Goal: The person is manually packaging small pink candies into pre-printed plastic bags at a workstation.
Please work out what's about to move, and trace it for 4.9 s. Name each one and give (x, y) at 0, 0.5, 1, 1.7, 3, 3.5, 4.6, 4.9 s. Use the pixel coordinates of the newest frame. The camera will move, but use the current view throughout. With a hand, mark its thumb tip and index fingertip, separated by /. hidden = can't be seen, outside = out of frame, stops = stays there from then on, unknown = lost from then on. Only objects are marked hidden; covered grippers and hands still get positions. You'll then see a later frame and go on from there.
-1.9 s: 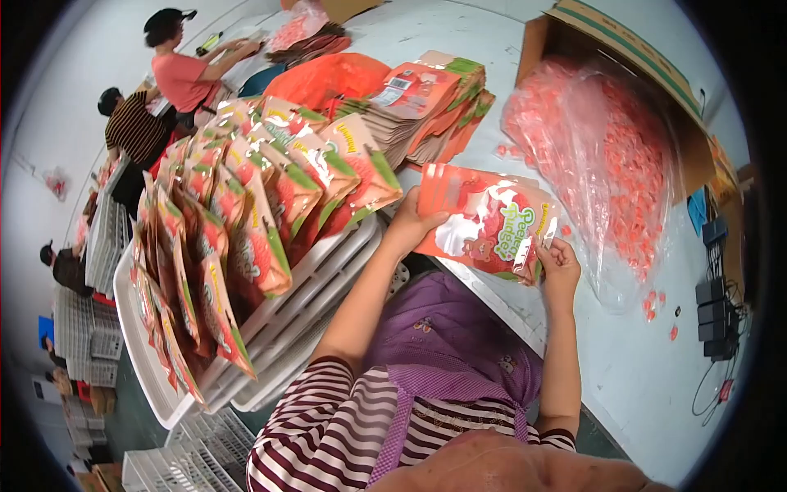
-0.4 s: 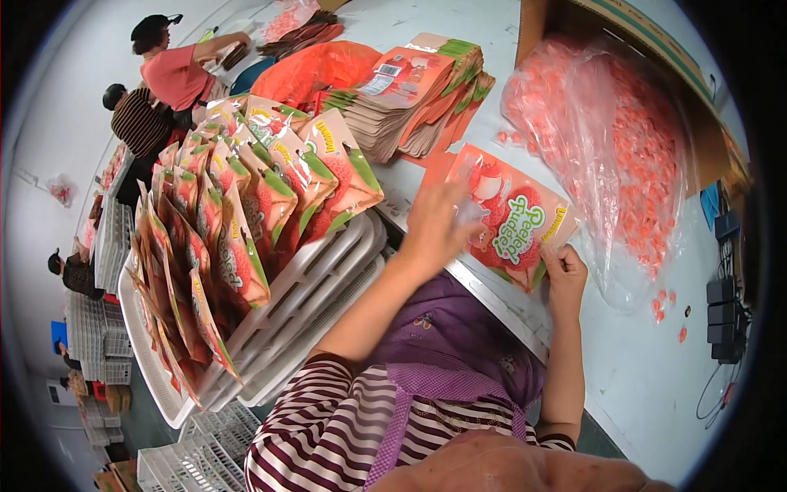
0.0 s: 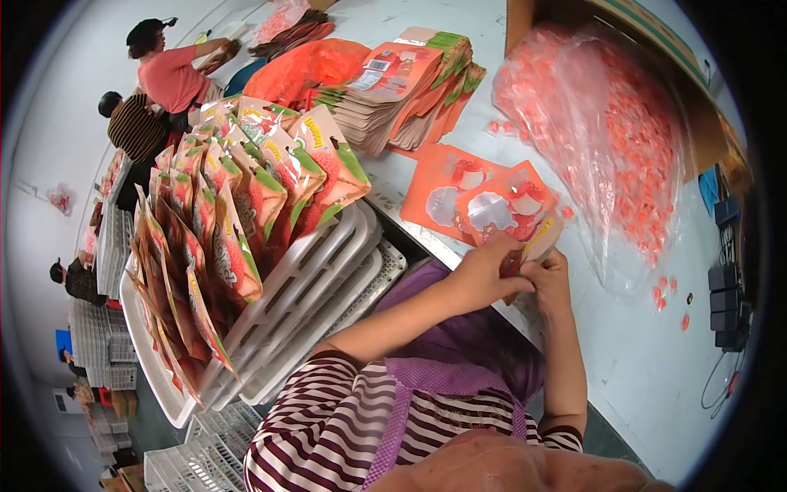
orange printed candy pouch: (507, 215) (499, 219) (482, 221) (481, 224) (475, 222) (479, 226) stops
handful of wrapped pink candies: hidden hidden hidden hidden hidden hidden (586, 334) (581, 315)
large clear plastic bag of pink candies: (594, 141) (594, 141) (594, 141) (594, 141) (594, 170) (599, 186) (600, 176) (600, 176)
left hand: (522, 288)/(518, 251) (516, 278)/(513, 266) (478, 262)/(505, 248) (489, 265)/(485, 262) (481, 258)/(475, 250) (482, 249)/(476, 241) stops
right hand: (518, 263)/(520, 254) (512, 266)/(509, 256) (511, 262)/(515, 264) (512, 252)/(523, 261) (612, 259)/(619, 246) (628, 317)/(631, 311) (547, 329)/(568, 317) (563, 311)/(591, 299)

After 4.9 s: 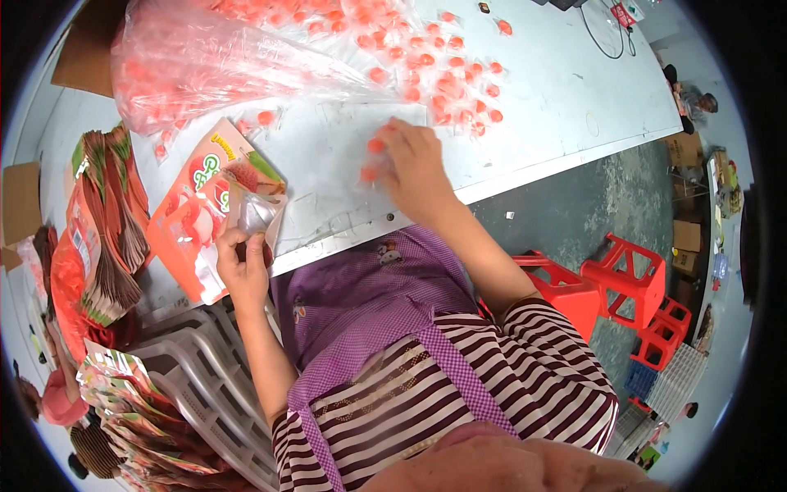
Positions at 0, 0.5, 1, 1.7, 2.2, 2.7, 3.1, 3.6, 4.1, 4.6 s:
handful of wrapped pink candies: (379, 162) (360, 163) stops
right hand: (373, 168)/(378, 131) (456, 145)/(469, 122) (410, 154)/(422, 117) (406, 133)/(410, 108) (438, 101)/(450, 78) (422, 150)/(419, 125) (476, 131)/(486, 112) (462, 105)/(469, 87) (477, 90)/(480, 72) (408, 177)/(406, 117)

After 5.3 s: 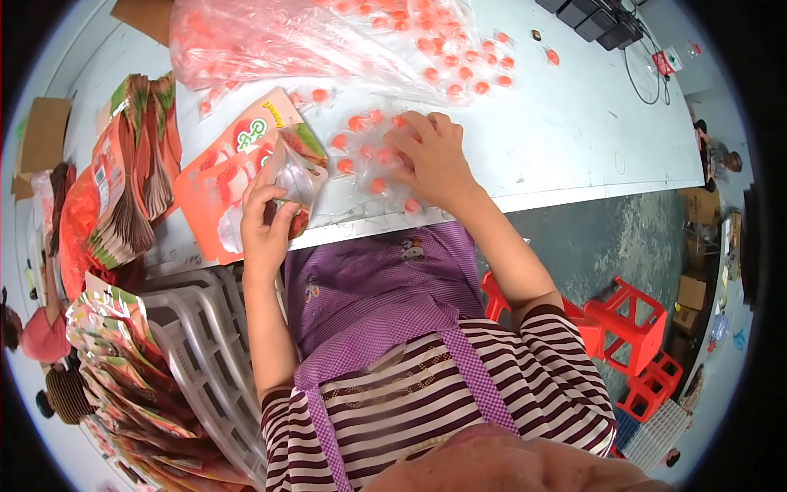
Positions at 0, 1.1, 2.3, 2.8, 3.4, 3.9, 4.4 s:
orange printed candy pouch: (261, 192) (270, 190) (283, 195) (286, 200) (301, 208) (299, 235) (308, 292)
handful of wrapped pink candies: (379, 157) (337, 162) (345, 148) (335, 165) (330, 182) hidden hidden
left hand: (284, 203)/(276, 193) (332, 194)/(322, 187) (352, 185)/(349, 175) (338, 184)/(329, 178) (340, 202)/(336, 193) (313, 213)/(304, 209) (312, 279)/(310, 285)
right hand: (393, 170)/(389, 141) (345, 151)/(348, 150) (343, 113)/(348, 120) (340, 140)/(332, 151) (309, 162)/(330, 157) (313, 248)/(321, 213) (349, 310)/(334, 295)

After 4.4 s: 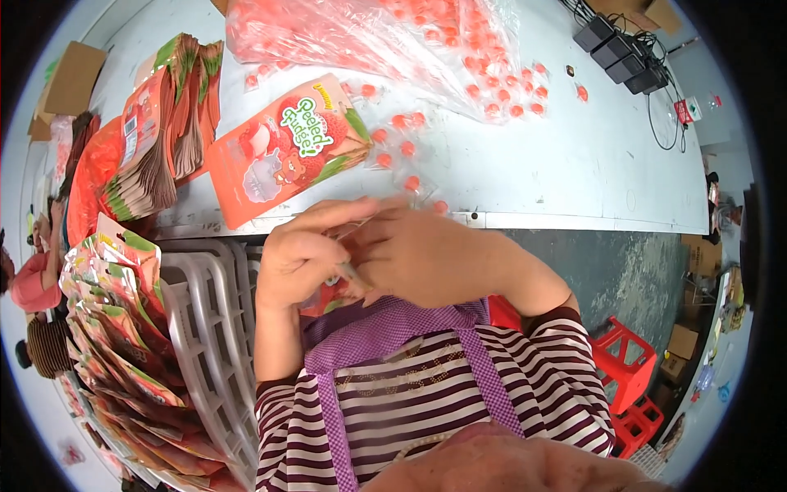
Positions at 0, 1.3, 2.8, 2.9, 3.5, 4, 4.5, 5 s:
orange printed candy pouch: (337, 268) (299, 172) (339, 197) (346, 224) (368, 268) (348, 294) (350, 236) (361, 243)
left hand: (344, 256)/(340, 262) (297, 209)/(271, 209) (342, 204)/(340, 197) (350, 229)/(348, 224) (372, 300)/(373, 299) (303, 322)/(304, 309) (326, 268)/(307, 230) (320, 258)/(307, 246)
right hand: (373, 294)/(361, 277) (386, 176)/(381, 155) (364, 213)/(352, 179) (357, 270)/(346, 223) (400, 299)/(377, 298) (397, 261)/(403, 211) (396, 225)/(409, 218) (419, 199)/(426, 201)

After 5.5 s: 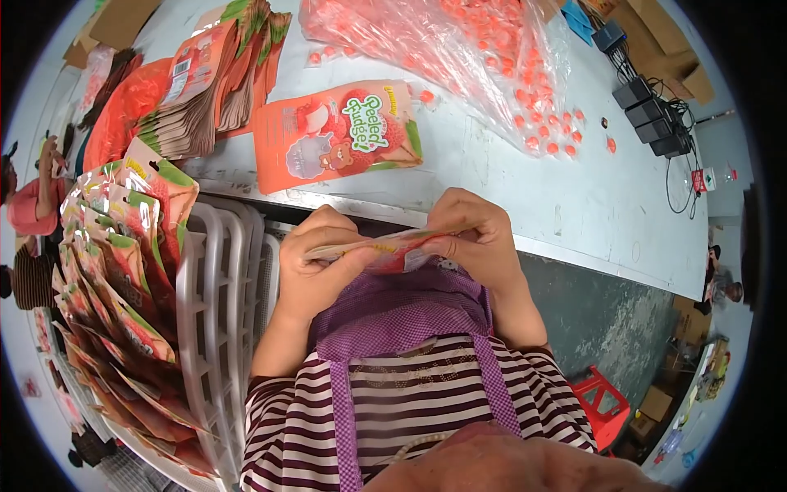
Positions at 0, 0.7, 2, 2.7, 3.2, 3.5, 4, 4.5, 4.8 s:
orange printed candy pouch: (387, 250) (386, 272) (381, 294) (79, 430) (117, 400) (116, 412) hidden hidden hidden
orange printed candy pouch: (337, 134) (337, 134) (337, 134) (337, 134) (337, 134) (322, 137) (348, 153) (367, 156) (366, 161)
left hand: (370, 253)/(364, 238) (372, 287)/(372, 271) (360, 314)/(344, 303) unknown
right hand: (419, 253)/(426, 233) (430, 266)/(422, 249) (431, 267)/(418, 268) (367, 267)/(361, 250) (398, 232)/(394, 226) (374, 149)/(364, 123) (386, 159)/(388, 96) (413, 179)/(441, 126) (425, 159)/(426, 153)

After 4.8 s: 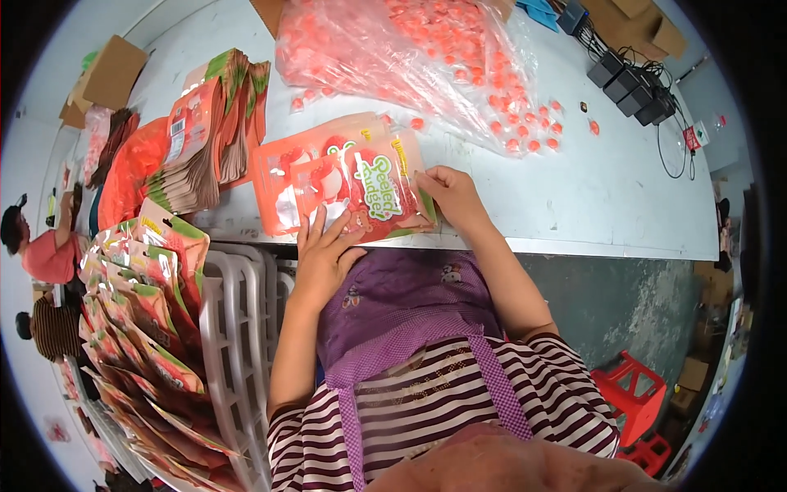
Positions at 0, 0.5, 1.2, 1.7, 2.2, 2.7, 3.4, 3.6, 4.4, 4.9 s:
orange printed candy pouch: (363, 191) (358, 188) (363, 197) (361, 187) (361, 205) (349, 204) (335, 199) stops
orange printed candy pouch: (337, 160) (337, 160) (337, 160) (337, 160) (337, 160) (335, 150) (344, 137) stops
left hand: (361, 254)/(359, 233) (405, 248)/(381, 226) (370, 251)/(366, 251) (379, 265)/(408, 250) (372, 259)/(358, 254) (390, 220)/(369, 219) (380, 205)/(362, 211) (378, 204)/(361, 211) (380, 209)/(363, 212) (387, 226)/(371, 223)
right hand: (415, 180)/(415, 174) (384, 230)/(394, 235) (379, 242)/(392, 246) (395, 245)/(399, 237) (400, 235)/(409, 226) (394, 134)/(383, 118) (461, 182)/(461, 165) (461, 151)/(473, 124) (437, 61)/(441, 53) (417, 18)/(425, 6)

